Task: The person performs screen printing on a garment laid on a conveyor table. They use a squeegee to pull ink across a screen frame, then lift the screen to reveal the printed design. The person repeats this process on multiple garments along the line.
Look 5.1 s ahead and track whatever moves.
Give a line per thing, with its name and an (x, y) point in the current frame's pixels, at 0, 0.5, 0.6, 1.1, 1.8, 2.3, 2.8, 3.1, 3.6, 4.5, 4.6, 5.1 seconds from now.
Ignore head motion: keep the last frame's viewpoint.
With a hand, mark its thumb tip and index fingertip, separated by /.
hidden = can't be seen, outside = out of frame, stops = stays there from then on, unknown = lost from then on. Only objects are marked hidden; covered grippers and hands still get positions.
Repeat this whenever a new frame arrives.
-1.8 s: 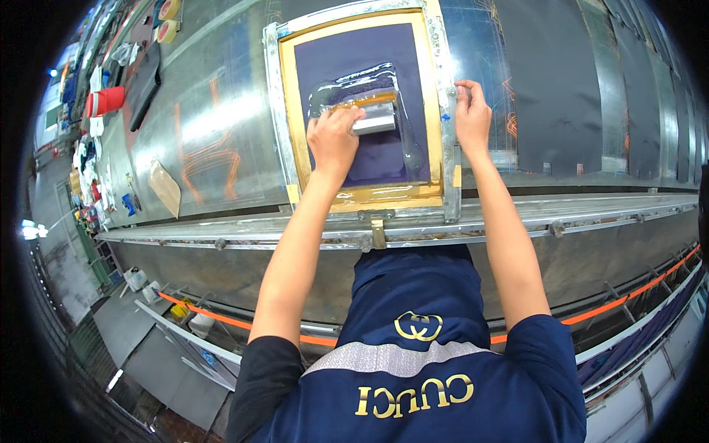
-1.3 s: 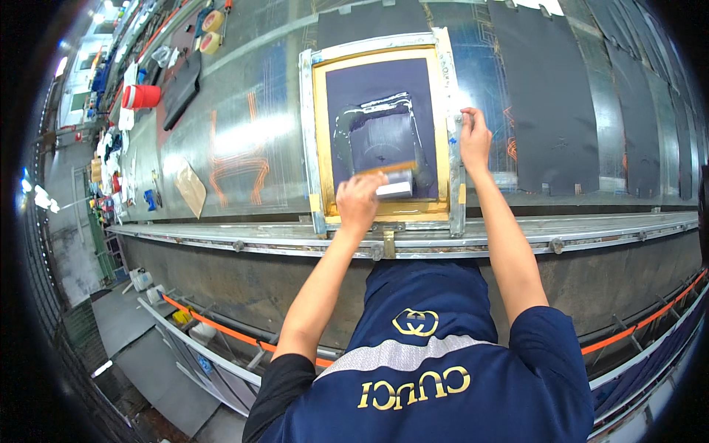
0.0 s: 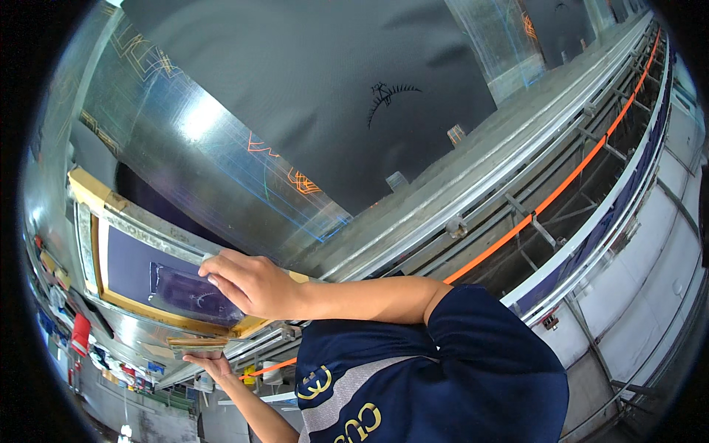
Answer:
screen printing frame with purple mesh: (172, 277) (158, 283) (150, 302) outside hidden hidden hidden hidden hidden (203, 401) stops
metal-handled squeegee: (199, 348) (188, 349) (178, 367) hidden hidden hidden hidden hidden hidden (216, 413) (214, 414) (210, 411)
left hand: (183, 358)/(183, 338) (172, 357)/(174, 340) (167, 368)/(167, 350) unknown
right hand: (216, 279)/(206, 272) (193, 286)/(184, 279) (186, 318)/(177, 310) (283, 431)/(271, 424) (277, 441)/(272, 439) outside outside outside (203, 442)/outside (191, 431)/(192, 430) (188, 430)/(189, 430) (174, 412)/(174, 412)

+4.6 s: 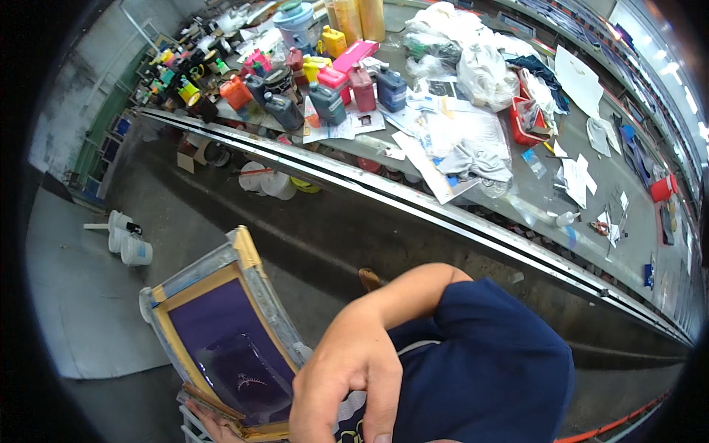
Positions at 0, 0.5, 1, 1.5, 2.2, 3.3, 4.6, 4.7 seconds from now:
screen printing frame with purple mesh: (230, 348) (179, 303) (137, 250) (119, 214) (103, 210) (100, 152) (146, 62) (148, 61)
metal-handled squeegee: (211, 404) (158, 347) (114, 279) (99, 240) (88, 228) (87, 162) (136, 63) (138, 61)
left hand: (192, 407)/(195, 400) (148, 348)/(146, 348) (101, 271)/(110, 275) (90, 236)/(97, 243) (81, 226)/(86, 232) (85, 159)/(87, 161) (135, 60)/(138, 60) (137, 58)/(140, 58)
right hand: outside (153, 180)/(150, 182) (287, 223)/(296, 223) (153, 145)/(155, 145) (172, 166)/(175, 167) (135, 138)/(138, 139) (164, 87)/(164, 89) (165, 89)/(164, 91)

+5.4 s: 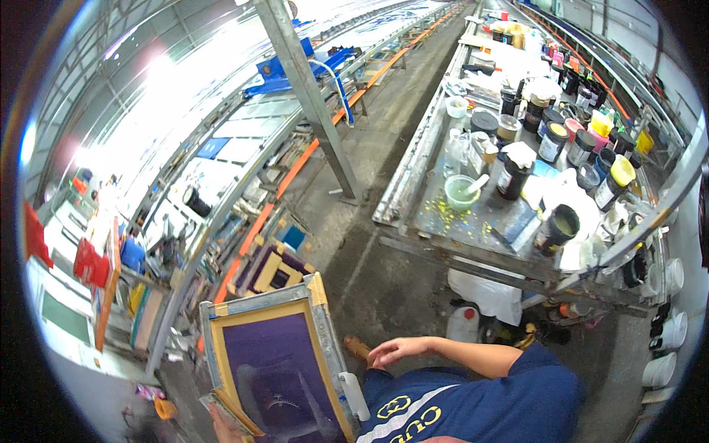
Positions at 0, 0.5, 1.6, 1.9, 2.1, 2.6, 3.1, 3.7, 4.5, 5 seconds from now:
screen printing frame with purple mesh: (277, 374) (274, 200) (400, 62) (409, 54) (417, 48) (412, 40) (422, 34) (433, 26) (446, 22) (449, 18)
metal-handled squeegee: (229, 414) (226, 203) (373, 68) (388, 58) (395, 53) (391, 47) (404, 38) (420, 30) (435, 25) (439, 21)
left hand: (216, 415)/(220, 404) (220, 183)/(228, 189) (367, 62)/(370, 70) (384, 50)/(386, 59) (392, 45)/(393, 53) (387, 42)/(389, 47) (401, 35)/(402, 40) (417, 27)/(418, 31) (432, 22)/(433, 26) (437, 19)/(438, 22)
right hand: (383, 362)/(370, 356) (297, 244)/(299, 240) (436, 67)/(431, 72) (441, 59)/(436, 64) (443, 51)/(439, 55) (436, 41)/(432, 45) (443, 37)/(440, 40) (452, 28)/(450, 30) (459, 23)/(457, 25) (462, 18)/(461, 19)

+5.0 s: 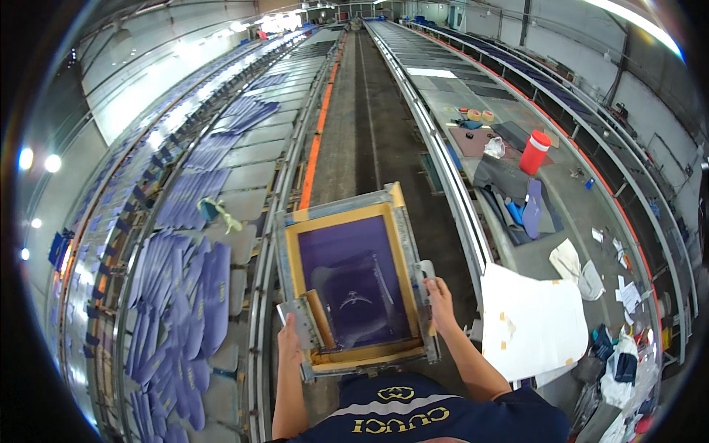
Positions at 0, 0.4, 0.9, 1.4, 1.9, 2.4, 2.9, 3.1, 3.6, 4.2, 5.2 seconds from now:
screen printing frame with purple mesh: (351, 281) (342, 185) (364, 132) (359, 104) (372, 77) (415, 67) (438, 82) (438, 86) (439, 91) (437, 86) (437, 80)
metal-handled squeegee: (306, 322) (304, 218) (330, 150) (333, 122) (347, 86) (398, 64) (429, 75) (429, 79) (427, 77) (446, 83) (423, 79)
left hand: (290, 314)/(301, 319) (292, 210)/(299, 220) (322, 141)/(325, 151) (327, 113)/(327, 123) (343, 81)/(345, 87) (397, 59)/(397, 65) (429, 67)/(430, 77) (430, 73)/(431, 80) (428, 73)/(428, 78) (444, 82)/(447, 84) (418, 80)/(425, 78)
right hand: (430, 282)/(424, 283) (397, 179)/(392, 183) (400, 133)/(405, 129) (383, 96)/(386, 96) (395, 74)/(396, 74) (434, 75)/(437, 76) (453, 92)/(455, 93) (454, 97)/(456, 98) (449, 95)/(451, 97) (447, 92)/(448, 94) (451, 86)/(451, 88)

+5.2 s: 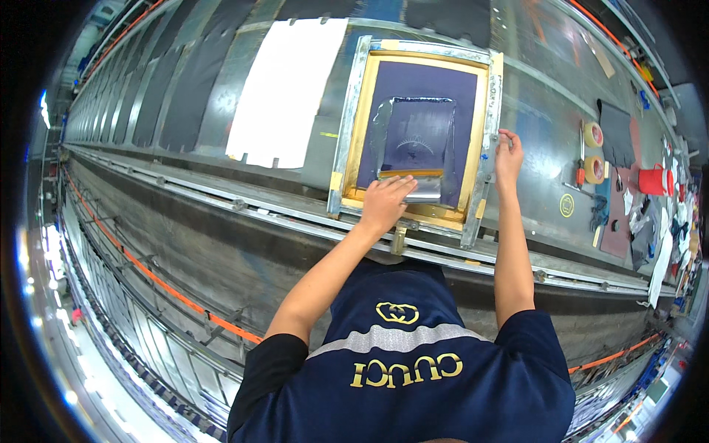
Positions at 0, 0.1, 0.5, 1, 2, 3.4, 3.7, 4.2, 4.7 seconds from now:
screen printing frame with purple mesh: (419, 133) (393, 126) (284, 115) (254, 139) (235, 131) (243, 134) (242, 134) (246, 134) (204, 124)
metal-handled squeegee: (411, 186) (396, 181) (285, 172) (229, 163) (229, 116) (241, 129) (230, 159) (232, 161) (200, 160)
left hand: (403, 204)/(415, 184) (386, 202)/(399, 180) (282, 190)/(292, 172) (227, 181)/(224, 180) (223, 127)/(225, 121) (234, 134)/(240, 129) (224, 159)/(230, 154) (226, 164)/(233, 159) (194, 171)/(199, 159)
right hand: (501, 135)/(497, 132) (481, 122)/(478, 119) (370, 99)/(369, 96) (306, 132)/(306, 130) (280, 134)/(281, 131) (287, 135)/(289, 133) (285, 133)/(287, 131) (291, 134)/(292, 132) (244, 113)/(246, 112)

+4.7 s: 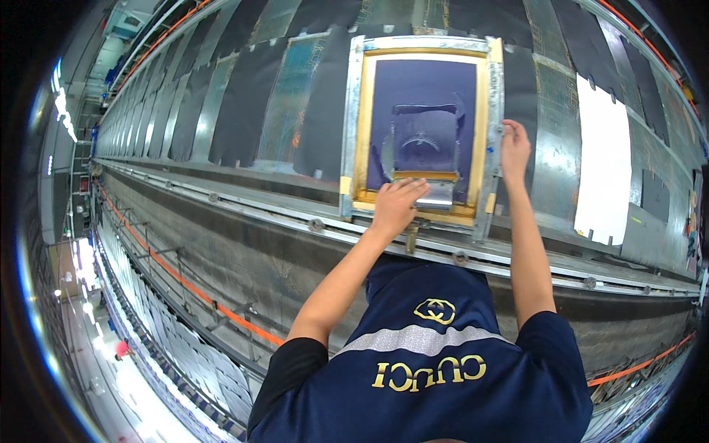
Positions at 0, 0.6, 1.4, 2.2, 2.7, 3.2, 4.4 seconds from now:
screen printing frame with purple mesh: (422, 131) (347, 129) (351, 128) (333, 120) (237, 123) (243, 124) (243, 123)
metal-handled squeegee: (425, 188) (334, 195) (340, 164) (331, 172) (234, 160) (231, 151) (233, 153)
left hand: (409, 205)/(427, 187) (325, 207)/(336, 191) (331, 163)/(342, 155) (319, 186)/(330, 169) (231, 172)/(234, 158) (225, 158)/(232, 148) (229, 158)/(234, 150)
right hand: (507, 127)/(503, 125) (426, 126)/(424, 124) (426, 125)/(424, 123) (414, 104)/(413, 103) (285, 113)/(285, 112) stops

